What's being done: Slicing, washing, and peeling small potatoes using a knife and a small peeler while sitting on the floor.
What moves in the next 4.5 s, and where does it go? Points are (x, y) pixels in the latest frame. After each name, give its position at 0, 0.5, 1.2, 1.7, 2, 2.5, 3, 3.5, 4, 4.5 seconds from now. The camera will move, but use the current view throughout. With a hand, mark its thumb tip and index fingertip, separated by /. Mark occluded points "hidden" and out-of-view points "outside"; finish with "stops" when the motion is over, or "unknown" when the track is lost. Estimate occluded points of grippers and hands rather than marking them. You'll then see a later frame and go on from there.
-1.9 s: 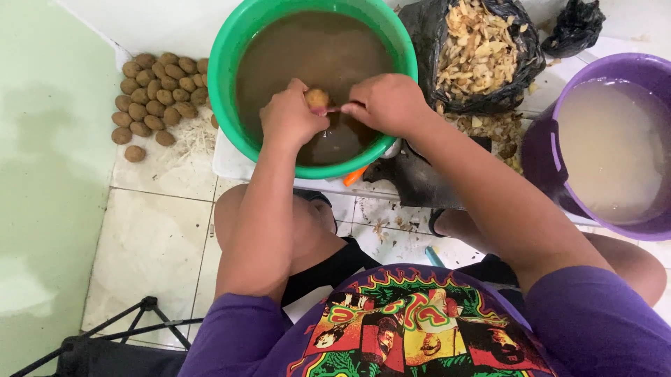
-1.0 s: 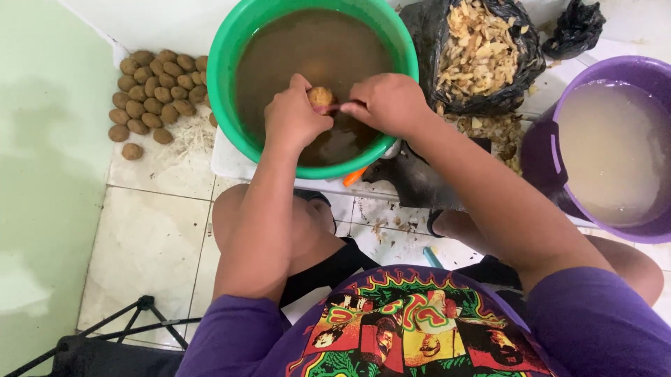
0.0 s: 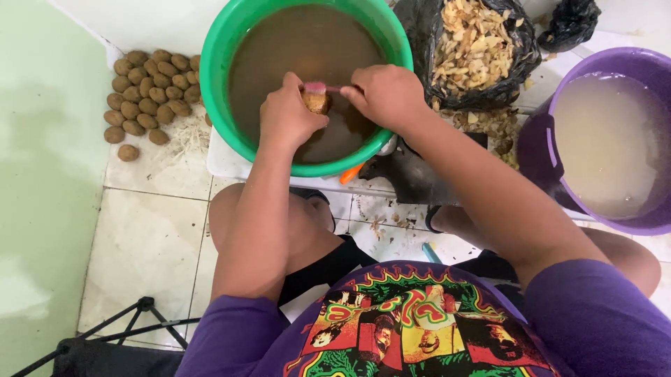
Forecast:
small brown potato: (315, 101) (311, 92) (314, 94) (319, 97) (314, 87) (312, 99) (314, 95) (312, 94) (313, 100) (311, 89)
pink toothbrush: (334, 89) (336, 82) (332, 85) (333, 91) (332, 97) (331, 105) (332, 99) (332, 101) (340, 81) (338, 76)
left hand: (319, 123)/(299, 93) (312, 114)/(302, 79) (324, 107)/(316, 87) (327, 118)/(314, 90) (324, 113)/(306, 84) (319, 123)/(306, 109) (322, 122)/(311, 101) (322, 120)/(305, 87) (315, 130)/(311, 93) (319, 105)/(300, 82)
right hand: (348, 89)/(365, 87) (351, 83)/(365, 84) (347, 86)/(360, 85) (346, 91)/(361, 86) (347, 96)/(359, 92) (345, 101)/(359, 96) (347, 98)/(362, 94) (345, 99)/(360, 93) (355, 83)/(369, 80) (354, 76)/(369, 80)

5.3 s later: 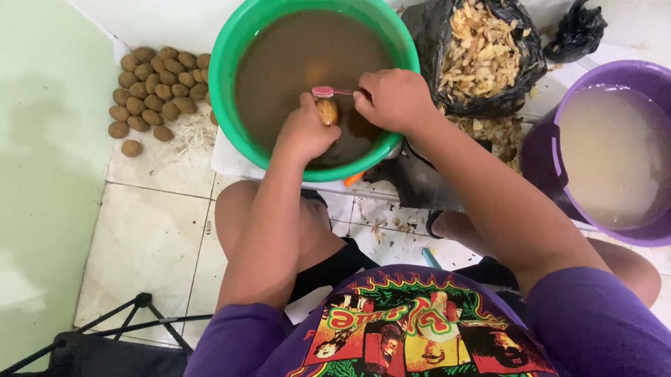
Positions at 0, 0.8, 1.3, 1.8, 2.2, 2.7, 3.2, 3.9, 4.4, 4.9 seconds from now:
small brown potato: (326, 111) (317, 104) (318, 103) (309, 102) (310, 107) (310, 99) (315, 103) stops
pink toothbrush: (343, 92) (336, 93) (338, 91) (335, 98) (334, 102) (334, 108) (341, 92) (339, 94) (335, 103) (335, 101)
left hand: (330, 131)/(311, 108) (326, 125)/(305, 98) (326, 123)/(310, 95) (323, 122)/(304, 95) (316, 127)/(300, 102) (320, 118)/(299, 95) (324, 124)/(308, 105) stops
right hand: (362, 94)/(374, 93) (353, 95)/(372, 104) (353, 92)/(373, 103) (351, 97)/(371, 106) (356, 97)/(372, 103) (350, 107)/(370, 113) (353, 93)/(373, 104) (352, 93)/(372, 105) (349, 103)/(370, 111) (349, 101)/(370, 110)

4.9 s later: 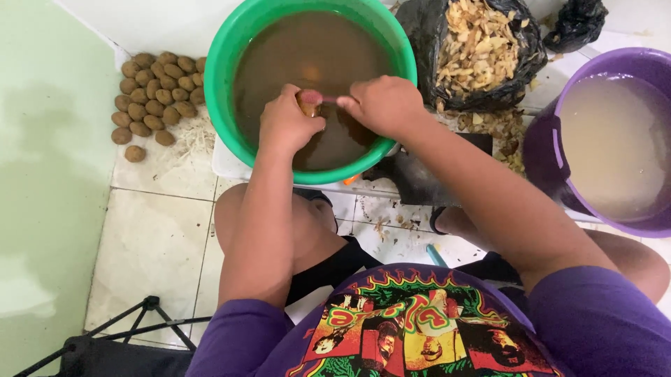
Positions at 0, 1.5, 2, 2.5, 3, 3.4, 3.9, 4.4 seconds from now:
left hand: (319, 125)/(302, 102) (320, 122)/(311, 89) (317, 122)/(302, 91) (318, 125)/(305, 107) (320, 116)/(306, 86) (319, 124)/(314, 97) stops

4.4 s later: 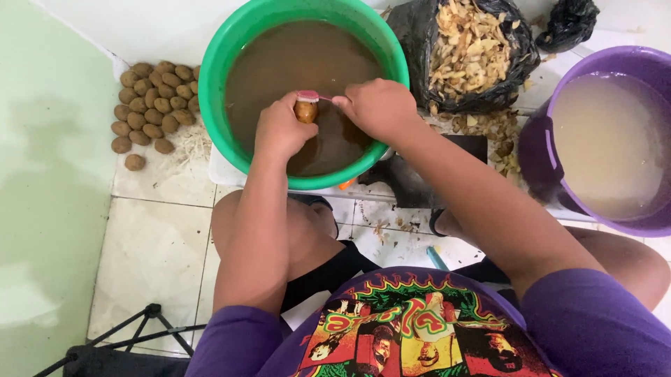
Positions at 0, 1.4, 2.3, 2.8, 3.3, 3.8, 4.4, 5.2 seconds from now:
pink toothbrush: (326, 98) (325, 116) (334, 101) (323, 101) (326, 100) (327, 87) (328, 106) (328, 90)
left hand: (315, 131)/(307, 105) (311, 123)/(295, 113) (314, 133)/(300, 113) (311, 119)/(295, 99) (312, 122)/(296, 102) (311, 128)/(299, 99) (302, 126)/(296, 98) (305, 126)/(296, 98)
right hand: (339, 99)/(362, 109) (339, 114)/(361, 116) (348, 102)/(364, 106) (338, 102)/(360, 106) (342, 100)/(360, 107) (342, 91)/(362, 97) (343, 105)/(365, 107) (344, 93)/(364, 97)

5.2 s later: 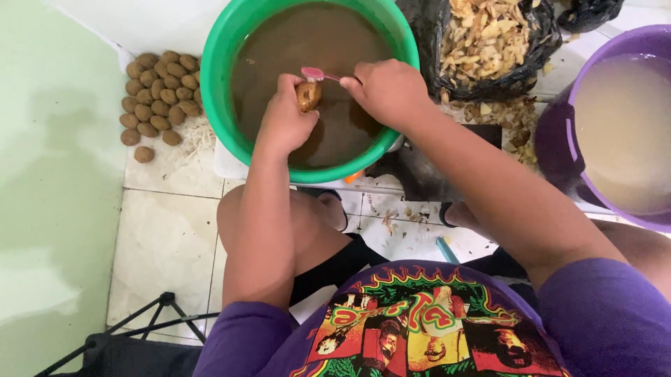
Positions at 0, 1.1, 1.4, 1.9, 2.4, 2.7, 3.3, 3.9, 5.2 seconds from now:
pink toothbrush: (332, 78) (339, 64) (338, 65) (336, 74) (334, 75) (336, 75) (332, 85) stops
left hand: (309, 116)/(300, 87) (320, 108)/(313, 74) (319, 109)/(314, 72) (316, 99)/(302, 73) (304, 101)/(303, 85) (318, 123)/(303, 86) (322, 116)/(297, 83) (327, 116)/(298, 85) (328, 113)/(310, 79)

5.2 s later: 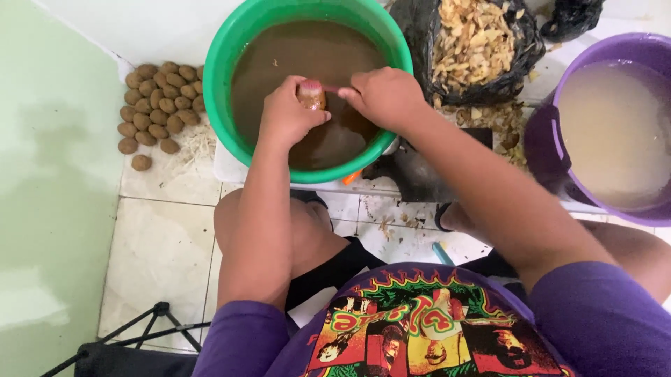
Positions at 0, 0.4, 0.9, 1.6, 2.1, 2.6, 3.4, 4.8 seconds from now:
pink toothbrush: (331, 89) (332, 84) (331, 88) (332, 81) (335, 79) (334, 80) (333, 85) (336, 71)
left hand: (324, 119)/(306, 87) (324, 121)/(304, 90) (323, 122)/(302, 94) (318, 107)/(307, 85) (321, 111)/(313, 85) (319, 129)/(314, 120) (319, 120)/(303, 85) (313, 117)/(300, 83)
right hand: (345, 92)/(365, 93) (346, 87)/(367, 89) (344, 92)/(366, 92) (346, 84)/(368, 87) (347, 83)/(368, 86) (347, 83)/(368, 86) (349, 90)/(366, 90) (351, 78)/(369, 81)

